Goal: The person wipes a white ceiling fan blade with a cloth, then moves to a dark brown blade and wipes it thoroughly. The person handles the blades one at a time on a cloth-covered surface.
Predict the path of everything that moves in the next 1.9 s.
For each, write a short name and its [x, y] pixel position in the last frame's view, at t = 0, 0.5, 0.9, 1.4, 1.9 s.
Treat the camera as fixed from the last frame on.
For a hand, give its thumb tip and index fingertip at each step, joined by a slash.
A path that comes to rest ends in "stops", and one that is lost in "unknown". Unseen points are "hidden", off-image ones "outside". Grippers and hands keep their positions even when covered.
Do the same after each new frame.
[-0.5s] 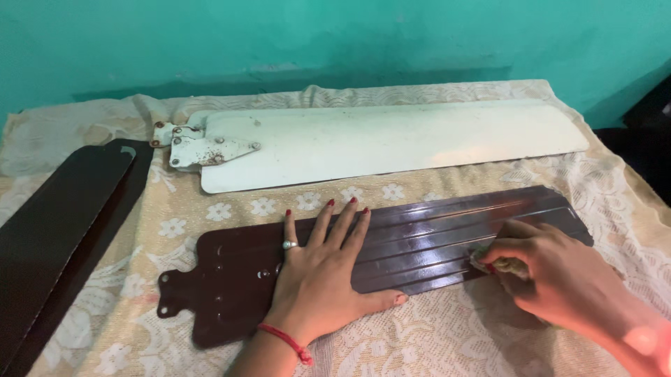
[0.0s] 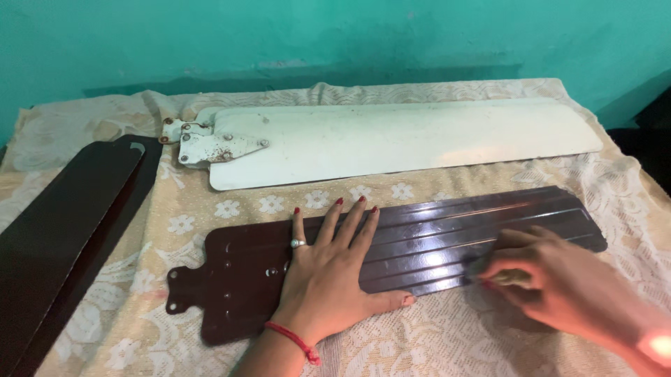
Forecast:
small crumpled greenish wiping cloth: [501, 275] [496, 275] [580, 260] [524, 255] [431, 291]
left hand: [412, 306]/[371, 209] [410, 305]/[371, 207] [412, 304]/[374, 207] [407, 307]/[361, 217] [337, 327]/[313, 228]
right hand: [492, 292]/[475, 277] [495, 296]/[473, 275] [563, 277]/[554, 263] [522, 271]/[494, 244] [425, 306]/[403, 296]

